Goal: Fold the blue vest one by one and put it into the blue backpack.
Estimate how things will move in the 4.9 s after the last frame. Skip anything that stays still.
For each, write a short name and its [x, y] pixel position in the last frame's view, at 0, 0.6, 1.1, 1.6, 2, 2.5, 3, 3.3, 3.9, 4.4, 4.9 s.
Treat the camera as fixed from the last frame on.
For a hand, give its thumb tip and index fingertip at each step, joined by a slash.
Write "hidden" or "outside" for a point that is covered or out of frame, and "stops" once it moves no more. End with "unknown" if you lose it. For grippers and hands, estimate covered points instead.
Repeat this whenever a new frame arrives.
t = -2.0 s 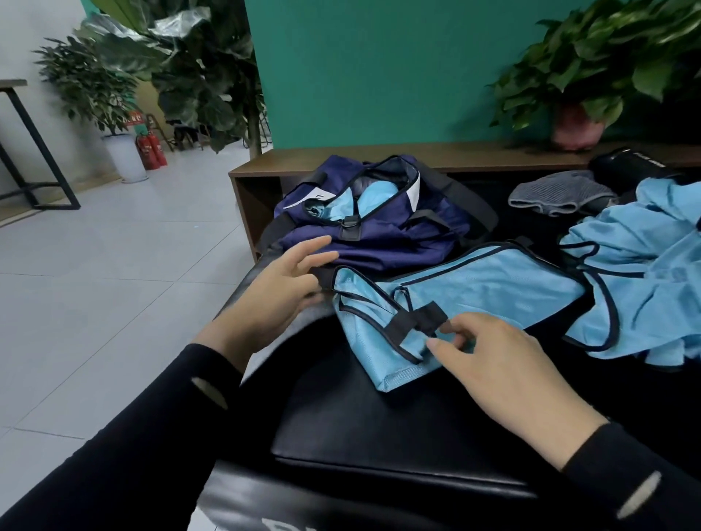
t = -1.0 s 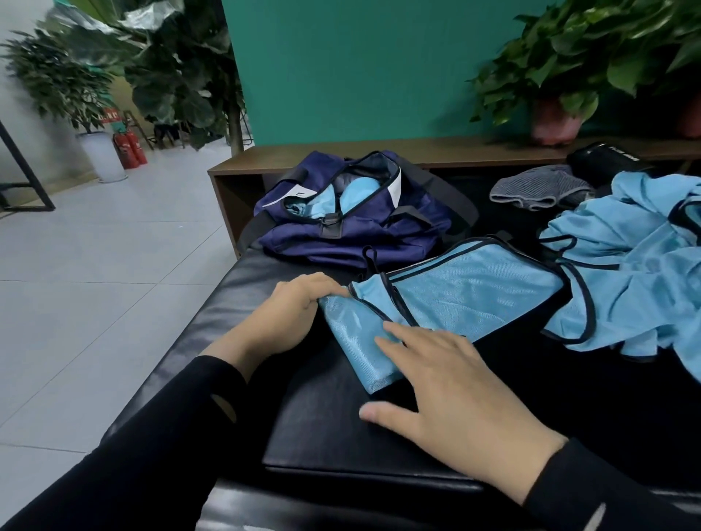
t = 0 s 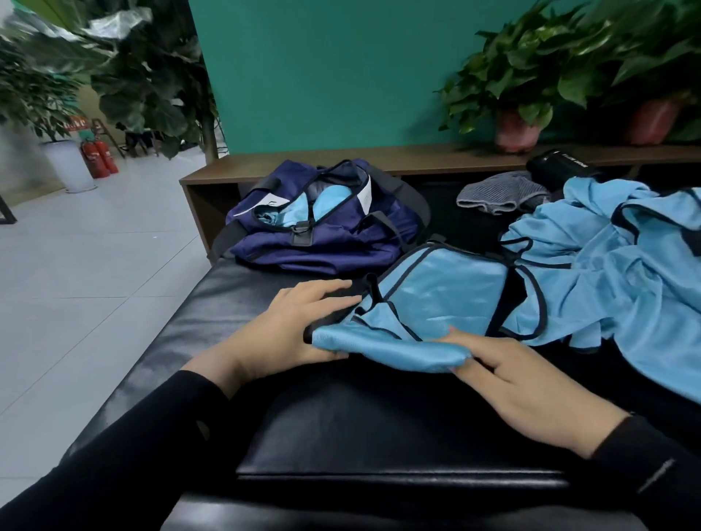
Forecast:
light blue vest with black trim: [422, 315] [443, 334] [433, 321] [435, 324] [434, 317] [429, 350] [410, 346] [407, 346] [387, 313] [391, 324] [369, 298]
left hand: [349, 351]/[361, 289] [390, 344]/[390, 352] [367, 299]/[349, 308] [404, 368]/[404, 307] [387, 337]/[399, 306] [359, 337]/[367, 369] [395, 349]/[406, 324] [384, 346]/[395, 315] [358, 316]/[370, 343] [365, 292]/[380, 287] [315, 216]/[327, 261]
right hand: [441, 354]/[418, 360] [485, 457]/[458, 350] [479, 299]/[502, 281] [464, 381]/[449, 312] [469, 357]/[455, 318] [487, 325]/[502, 351] [424, 344]/[403, 324] [419, 394]/[408, 312] [413, 320]/[412, 318] [396, 288]/[404, 277] [376, 283]/[362, 287]

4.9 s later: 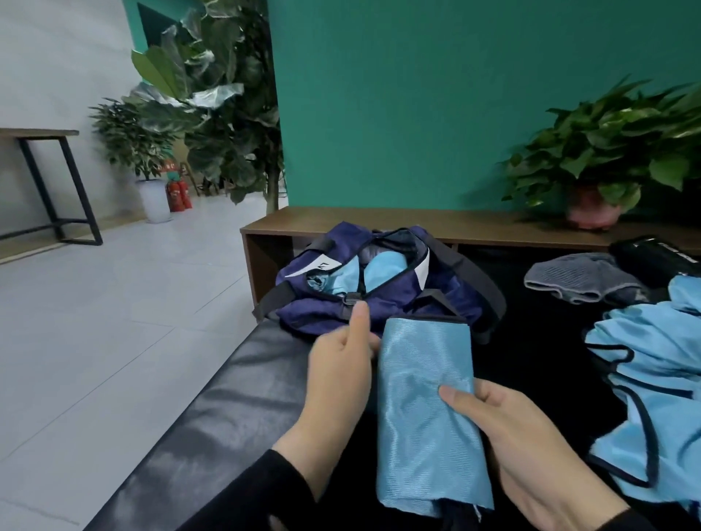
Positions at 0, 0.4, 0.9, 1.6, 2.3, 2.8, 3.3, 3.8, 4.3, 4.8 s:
light blue vest with black trim: [429, 414] [422, 372] [361, 256] [358, 271] [360, 265] stops
light blue vest with black trim: hidden hidden hidden hidden hidden outside outside outside [675, 493] [535, 419]
dark blue backpack: [378, 282] [370, 293] [376, 302] [371, 302] [375, 290] stops
left hand: [373, 303]/[380, 353] [312, 277]/[316, 273] [304, 229]/[311, 245] [313, 232]/[317, 247] [434, 294]/[442, 279] [597, 380]/[626, 378] [674, 475]/[638, 384] [560, 380]/[587, 382] [674, 500]/[621, 415] [435, 352]/[436, 349]
right hand: [439, 394]/[421, 396] [418, 363]/[417, 365] [363, 242]/[361, 253] [353, 272]/[358, 260] [442, 328]/[421, 326] [642, 383]/[612, 377] [675, 460]/[677, 472] [659, 412]/[646, 398] [675, 430]/[655, 408] [678, 424]/[659, 418]

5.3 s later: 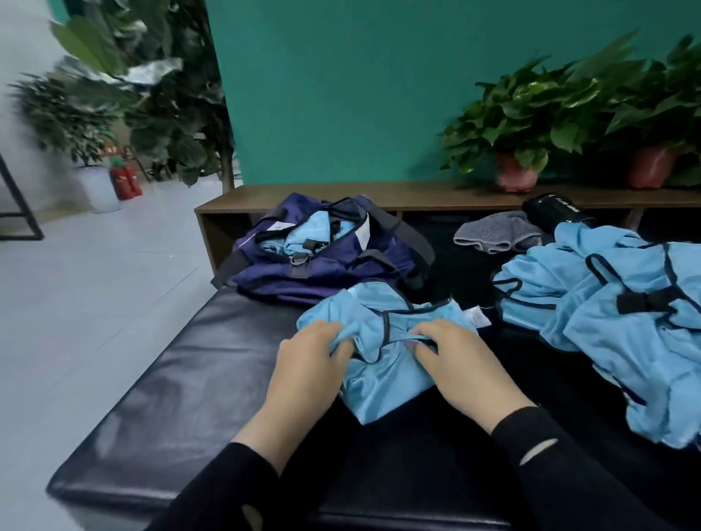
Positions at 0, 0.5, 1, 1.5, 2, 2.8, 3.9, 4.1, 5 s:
light blue vest with black trim: [381, 345] [348, 341] [339, 348] [351, 351] [351, 372] [357, 374] [356, 365] [355, 315] [317, 366]
left hand: [346, 336]/[342, 349] [191, 316]/[186, 293] [257, 325]/[270, 324] [318, 327]/[313, 294] [250, 313]/[256, 331] [299, 296]/[289, 325] [303, 292]/[298, 303] [234, 213]/[261, 212] [232, 310]/[236, 296]
right hand: [408, 339]/[404, 343] [439, 318]/[419, 294] [435, 325]/[431, 333] [397, 342]/[400, 314] [428, 340]/[426, 349] [417, 315]/[408, 324] [469, 360]/[459, 357] [498, 242]/[488, 230] [412, 273]/[402, 292]

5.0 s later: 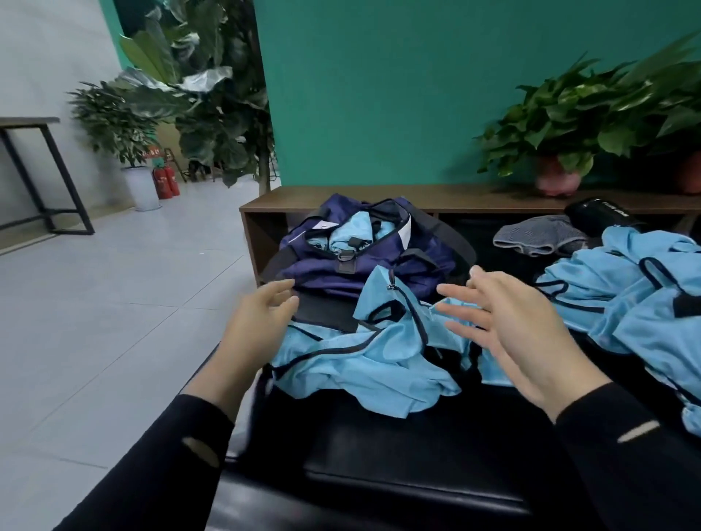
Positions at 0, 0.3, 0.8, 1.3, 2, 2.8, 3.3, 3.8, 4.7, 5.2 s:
light blue vest with black trim: [378, 350] [386, 357] [370, 328] [428, 331] [435, 390] [440, 356] [466, 370] [554, 132] [408, 250] [387, 296]
left hand: [295, 298]/[296, 286] [268, 334]/[270, 332] [218, 175]/[223, 206] [232, 164]/[256, 175] [345, 301]/[345, 316] [362, 187]/[354, 192] [366, 290]/[381, 265] outside [380, 117]/[363, 98] [366, 358]/[363, 345]
right hand: [471, 268]/[459, 286] [384, 325]/[393, 313] [575, 114]/[571, 186] [636, 70]/[612, 123] [556, 338]/[553, 367] [572, 201]/[568, 208] [646, 200]/[637, 149] unknown

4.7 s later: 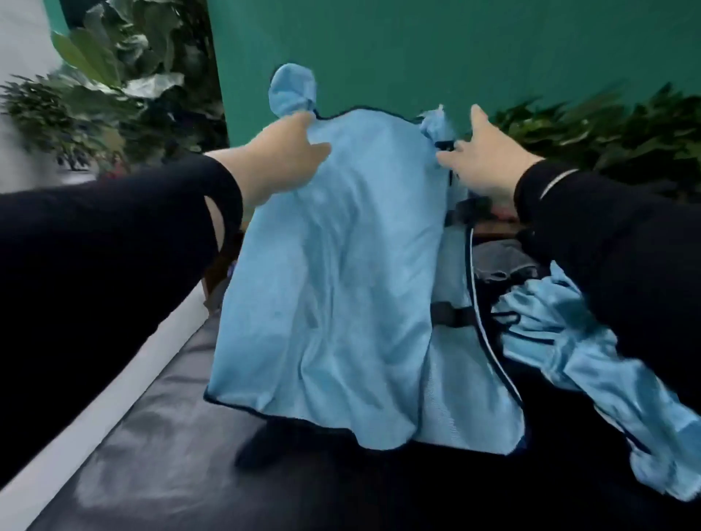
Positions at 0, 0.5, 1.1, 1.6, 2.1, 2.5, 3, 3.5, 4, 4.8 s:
light blue vest with black trim: [361, 285] [338, 337] [338, 328] [347, 333] [350, 318] [347, 334] [347, 335] [339, 370] [342, 357] [331, 362]
left hand: [329, 144]/[311, 122] [312, 410]/[311, 391] [260, 313]/[261, 326] [324, 361]/[312, 363] [252, 360]/[255, 373] [297, 388]/[286, 389] [238, 381]/[234, 395] [191, 373]/[181, 395] [309, 356]/[302, 350] [271, 367]/[252, 393]
right hand: [431, 158]/[465, 119] [365, 420]/[377, 401] [387, 325]/[423, 365] [385, 364]/[405, 378] [439, 375]/[441, 395] [433, 431]/[440, 414] [462, 422]/[469, 432] [457, 414]/[469, 437] [380, 401]/[377, 408] [315, 363]/[312, 361]

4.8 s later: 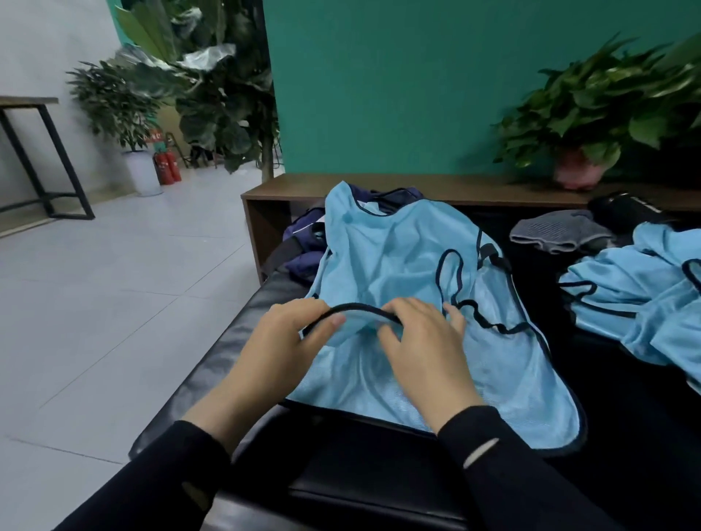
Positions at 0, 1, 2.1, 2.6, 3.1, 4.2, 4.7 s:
light blue vest with black trim: [405, 312] [408, 315] [414, 325] [414, 337] [467, 348] [495, 466] [449, 194]
left hand: [343, 316]/[324, 340] [267, 268]/[279, 270] [281, 408]/[287, 392] [303, 408]/[281, 405] [248, 353]/[246, 363] [251, 277]/[223, 278] [270, 9]/[276, 11]
right hand: [380, 319]/[378, 317] [559, 288]/[557, 281] [564, 451]/[549, 445] [562, 425]/[565, 425] outside outside outside

